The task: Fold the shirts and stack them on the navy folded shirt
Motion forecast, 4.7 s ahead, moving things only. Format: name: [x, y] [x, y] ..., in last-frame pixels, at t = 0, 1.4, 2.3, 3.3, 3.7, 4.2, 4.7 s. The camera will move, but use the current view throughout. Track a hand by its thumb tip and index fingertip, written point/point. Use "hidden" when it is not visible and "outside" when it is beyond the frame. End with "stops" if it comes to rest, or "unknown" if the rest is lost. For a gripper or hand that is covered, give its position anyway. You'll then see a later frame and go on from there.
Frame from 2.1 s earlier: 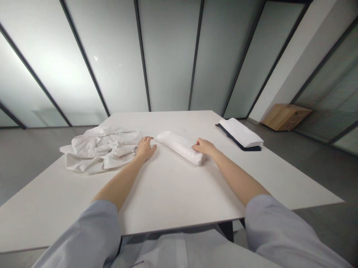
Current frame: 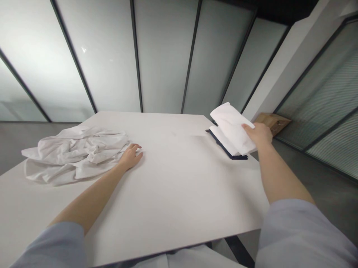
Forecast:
folded white shirt: [234, 127] [233, 138] stops
left hand: [142, 154]/[142, 149] [144, 156]/[145, 153] [143, 157]/[145, 154] [143, 157]/[144, 155] [143, 158]/[145, 156] [134, 151]/[133, 147] [106, 144]/[103, 145]
right hand: [243, 125]/[249, 129] [185, 152]/[184, 149] [185, 155]/[182, 154] stops

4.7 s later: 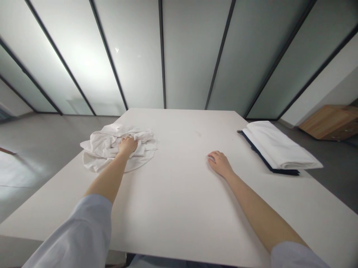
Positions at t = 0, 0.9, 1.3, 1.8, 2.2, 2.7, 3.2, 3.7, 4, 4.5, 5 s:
white long-sleeved shirt: [126, 145] [196, 155] [194, 154] [206, 145] [193, 150] [194, 148] [194, 155] [193, 151] [193, 149] [192, 152] [191, 154]
left hand: [136, 141]/[133, 141] [190, 163]/[188, 156] [190, 171]/[188, 160] [192, 164]/[191, 155] [172, 154]/[176, 149] [184, 161]/[183, 158] [171, 151]/[172, 153] [175, 150]/[175, 149] [182, 157]/[179, 158] [175, 158]/[177, 158] [176, 159]/[173, 168]
right hand: [209, 159]/[207, 157] [235, 152]/[232, 144] [203, 164]/[204, 153] [208, 154]/[217, 153] [198, 158]/[196, 153] [201, 154]/[211, 151] [201, 168]/[200, 159] [199, 161]/[201, 154] [197, 160]/[199, 149] [199, 162]/[198, 156] [204, 163]/[202, 158]

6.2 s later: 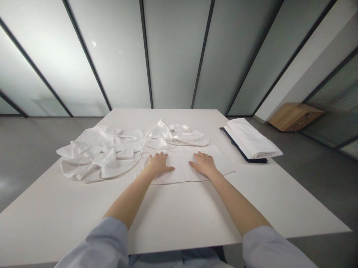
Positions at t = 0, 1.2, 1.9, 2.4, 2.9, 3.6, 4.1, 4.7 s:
white long-sleeved shirt: [181, 153] [180, 164] [178, 163] [180, 163] [181, 164] [186, 171] [182, 170] [180, 170]
left hand: [174, 169]/[168, 157] [174, 159]/[174, 152] [130, 141]/[134, 138] [167, 152]/[165, 143] [175, 162]/[169, 152] [173, 150]/[169, 145] [171, 151]/[164, 144] unknown
right hand: [191, 162]/[194, 156] [193, 131]/[191, 137] [216, 131]/[213, 132] [187, 144]/[188, 135] [190, 152]/[192, 146] unknown

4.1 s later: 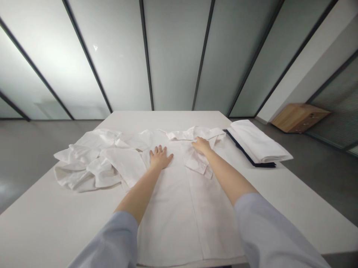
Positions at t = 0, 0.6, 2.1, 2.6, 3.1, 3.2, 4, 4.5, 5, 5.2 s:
right hand: [192, 143]/[194, 141] [193, 121]/[192, 118] [195, 160]/[196, 153] [195, 160]/[196, 153] [197, 156]/[197, 155] [199, 156]/[198, 156] [191, 150]/[189, 151] [192, 159]/[189, 160] stops

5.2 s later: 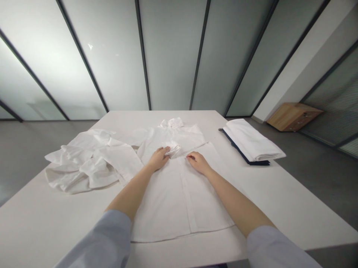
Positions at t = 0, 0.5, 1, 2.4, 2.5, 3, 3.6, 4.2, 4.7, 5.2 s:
left hand: [166, 157]/[170, 149] [157, 150]/[161, 149] [164, 161]/[164, 156] [155, 164]/[152, 155] [153, 167]/[151, 155] [162, 161]/[161, 156] [161, 161]/[161, 157] [160, 159]/[160, 156] [158, 157]/[158, 155] [157, 158]/[158, 155]

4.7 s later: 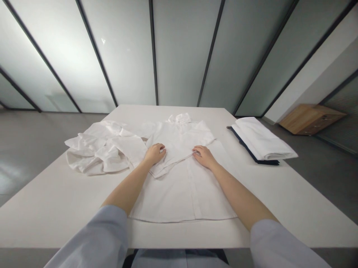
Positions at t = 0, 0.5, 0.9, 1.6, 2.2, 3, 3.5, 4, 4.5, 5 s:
left hand: [165, 150]/[165, 148] [164, 151]/[165, 149] [164, 151]/[164, 149] [158, 150]/[159, 150] [148, 136]/[146, 145] [179, 135]/[179, 133] [170, 150]/[171, 141] [152, 141]/[155, 133] [150, 141]/[152, 140] [169, 150]/[166, 143]
right hand: [194, 154]/[191, 151] [194, 154]/[191, 151] [194, 154]/[192, 151] [194, 154]/[192, 151] [194, 154]/[191, 151] [188, 145]/[184, 142] [219, 149]/[221, 146] [221, 162]/[222, 159] [221, 172]/[220, 168] [205, 152]/[204, 146]

